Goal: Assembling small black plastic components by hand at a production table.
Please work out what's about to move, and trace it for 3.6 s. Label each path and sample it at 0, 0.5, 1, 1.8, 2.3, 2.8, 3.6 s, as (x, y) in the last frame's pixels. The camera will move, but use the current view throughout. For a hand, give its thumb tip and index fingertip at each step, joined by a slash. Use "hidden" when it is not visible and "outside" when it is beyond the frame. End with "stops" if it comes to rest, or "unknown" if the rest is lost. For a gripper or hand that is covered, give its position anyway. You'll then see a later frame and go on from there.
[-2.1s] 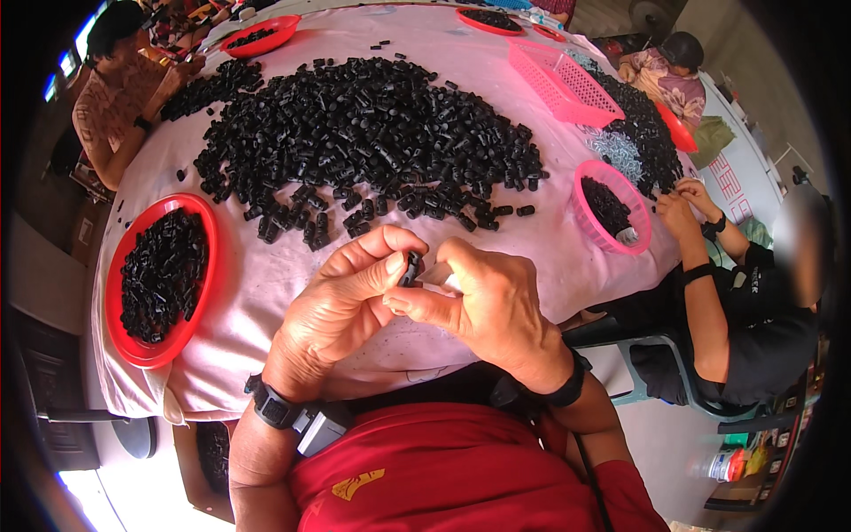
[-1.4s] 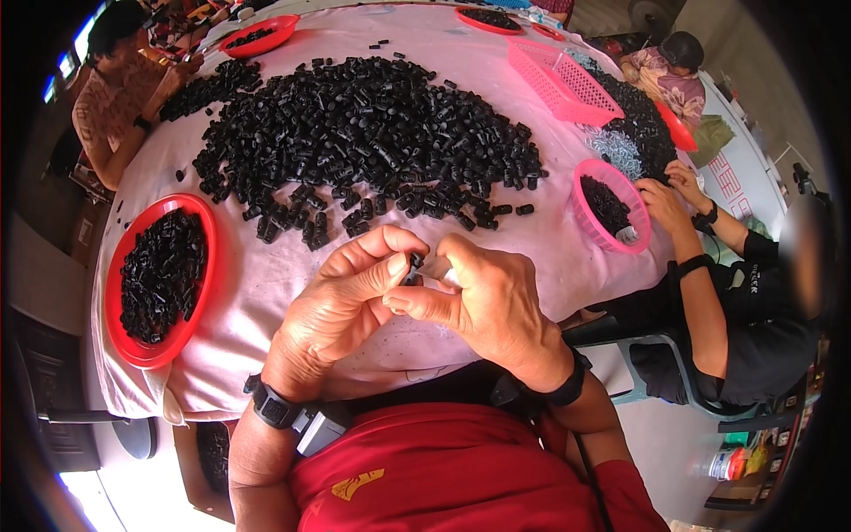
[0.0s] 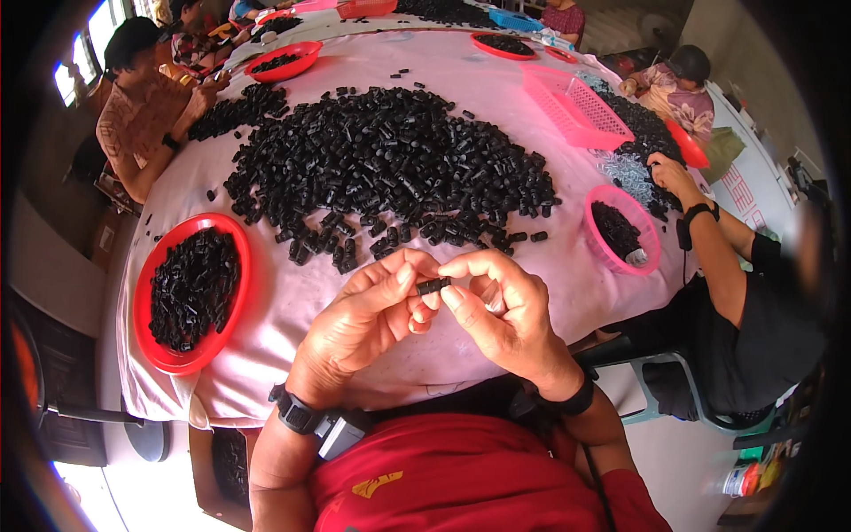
small metal blade with white wrapped grip: (489, 295) (486, 319) (484, 321) (459, 307) (458, 302) (483, 312) (471, 302)
small black plastic component: (432, 285) (428, 283) (427, 292) (434, 305) (436, 301) (427, 308) (434, 301)
left hand: (412, 279)/(433, 263) (411, 274)/(433, 265) (411, 283)/(436, 275) (423, 298)/(446, 284) (426, 291)/(446, 281) (417, 291)/(437, 278) (423, 295)/(441, 285)
right hand: (447, 297)/(446, 272) (433, 314)/(439, 277) (432, 331)/(455, 305) (415, 336)/(463, 305) (418, 330)/(460, 306) (443, 315)/(444, 275) (425, 325)/(463, 292)

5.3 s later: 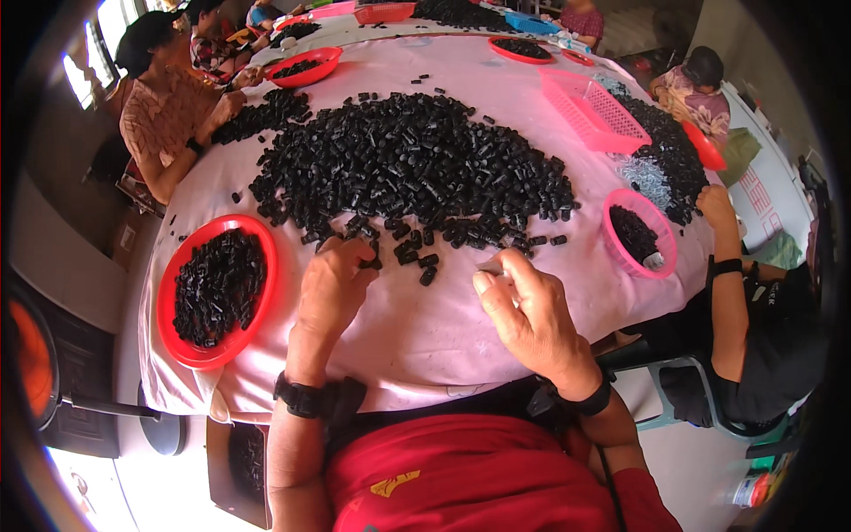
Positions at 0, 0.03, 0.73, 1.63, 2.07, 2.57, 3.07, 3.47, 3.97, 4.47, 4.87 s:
small metal blade with white wrapped grip: (492, 267) (492, 266) (470, 278) (479, 296) (481, 298) (499, 286) (504, 273) (503, 281) (484, 293) stops
small black plastic component: (370, 263) (370, 263) (377, 260) (452, 289) (448, 291) (453, 291) (462, 296) (460, 299) (456, 291) stops
left hand: (372, 271)/(367, 256) (371, 271)/(367, 257) (375, 271)/(374, 256) (440, 290)/(458, 268) (436, 285)/(455, 265) (436, 277)/(452, 272) (445, 293)/(462, 283) (443, 298)/(461, 289) (434, 287)/(452, 276) stops
right hand: (481, 281)/(499, 279) (480, 281)/(499, 280) (461, 291)/(478, 285) (445, 318)/(468, 289) (448, 318)/(469, 291) (468, 299)/(473, 292) (477, 286)/(480, 288) (474, 291)/(486, 289) (443, 323)/(482, 293) (443, 320)/(489, 298) (443, 317)/(490, 296)

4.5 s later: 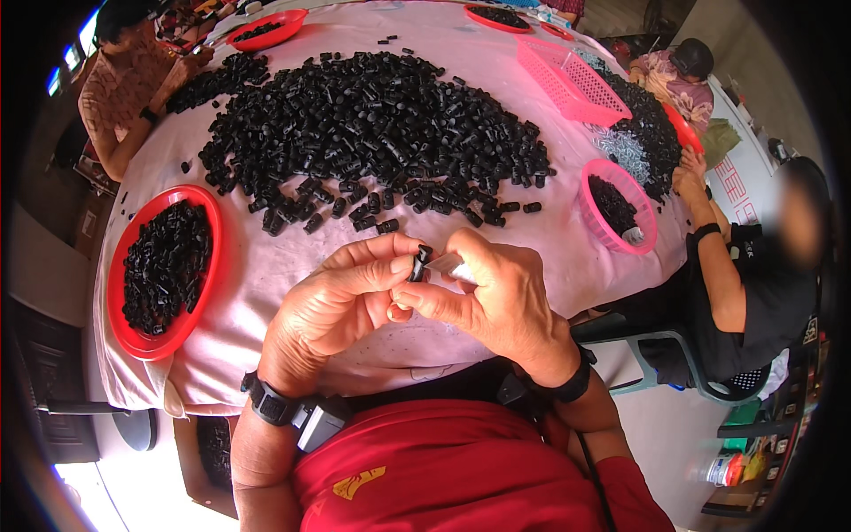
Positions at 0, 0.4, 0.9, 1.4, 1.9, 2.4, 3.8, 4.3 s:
small metal blade with white wrapped grip: (451, 266) (449, 265) (450, 265) (449, 266) (450, 268) (469, 279) (449, 266) (447, 267)
left hand: (396, 261)/(418, 244) (397, 260)/(416, 243) (399, 259)/(416, 244) (400, 260)/(418, 246) (400, 260)/(418, 247) (396, 263)/(417, 256) (399, 254)/(433, 238) (401, 255)/(434, 236)
right hand: (403, 297)/(457, 271) (404, 293)/(458, 268) (406, 292)/(462, 269) (407, 293)/(460, 269) (406, 293)/(459, 272) (431, 286)/(431, 239) (398, 300)/(448, 265) (405, 293)/(442, 256)

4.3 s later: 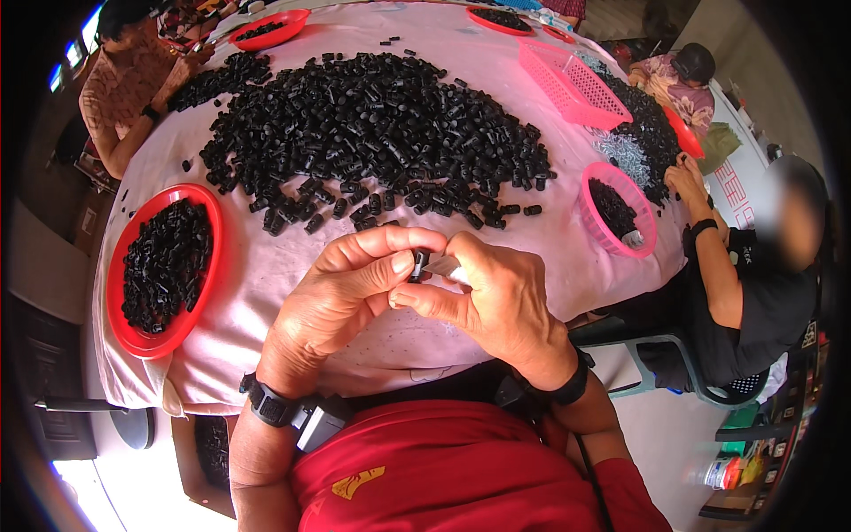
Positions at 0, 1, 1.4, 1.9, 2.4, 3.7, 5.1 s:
small metal blade with white wrapped grip: (447, 269) (447, 269) (441, 274) (446, 270) (475, 275) (463, 215) (452, 271)
small black plastic component: (314, 225) (314, 225) (314, 225) (314, 225) (314, 225) (314, 225) (413, 253)
left hand: (401, 257)/(434, 238) (403, 260)/(432, 247) (404, 261)/(431, 247) (401, 256)/(424, 244) (400, 258)/(424, 241) (272, 203)/(284, 190) (397, 251)/(418, 237)
right hand: (404, 295)/(442, 258) (402, 298)/(454, 270) (398, 300)/(445, 271) (399, 303)/(453, 269) (423, 277)/(442, 250) (453, 236)/(462, 222) (415, 282)/(433, 258)

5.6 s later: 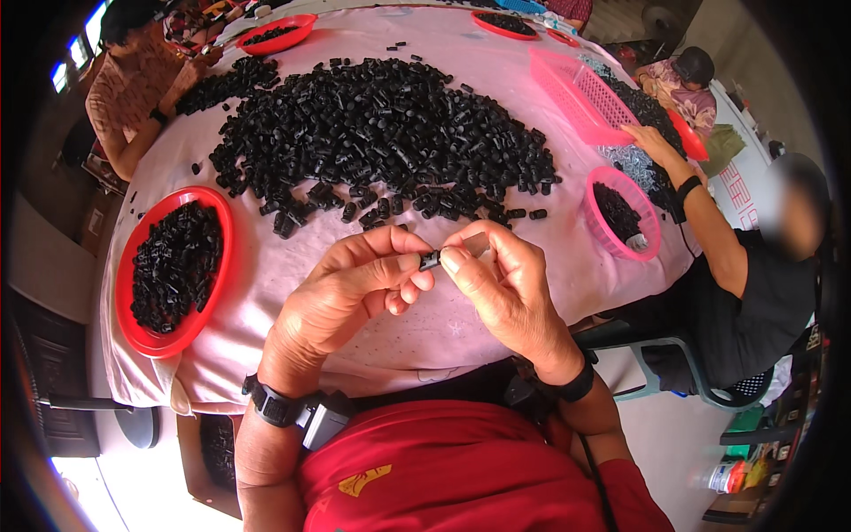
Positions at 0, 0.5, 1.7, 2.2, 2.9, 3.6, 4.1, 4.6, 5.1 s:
small metal blade with white wrapped grip: (477, 245) (473, 247) (456, 268) (456, 271) (454, 271) (474, 275) (468, 280) (459, 267) (455, 269)
left hand: (409, 255)/(426, 248) (415, 263)/(431, 256) (406, 261)/(428, 246) (406, 262)/(431, 249) (409, 263)/(431, 252) (399, 248)/(424, 241) (407, 252)/(430, 238) (422, 257)/(444, 241) (415, 259)/(434, 246)
right hand: (449, 259)/(451, 258) (443, 260)/(456, 256) (415, 294)/(461, 265) (412, 301)/(461, 271) (413, 299)/(463, 273) (439, 277)/(444, 247) (422, 287)/(450, 264) (409, 298)/(456, 266) (410, 300)/(459, 271)

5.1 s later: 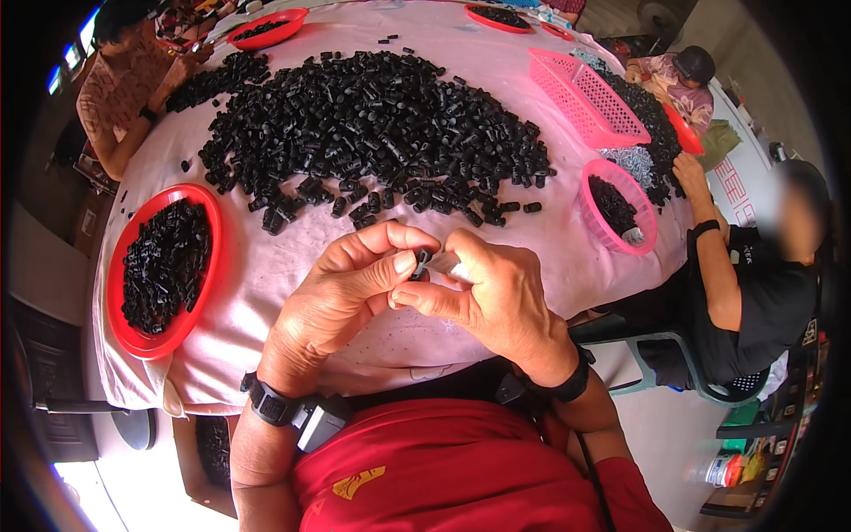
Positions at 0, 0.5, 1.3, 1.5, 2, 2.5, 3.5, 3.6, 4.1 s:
small metal blade with white wrapped grip: (447, 265) (445, 267) (436, 275) (454, 273) (469, 271) (448, 270) (445, 271) (447, 271) (439, 277)
right hand: (401, 297)/(451, 266) (398, 298)/(449, 267) (399, 299)/(436, 274) (409, 292)/(440, 270) (419, 282)/(450, 263) (403, 303)/(453, 268) (404, 298)/(455, 273) stops

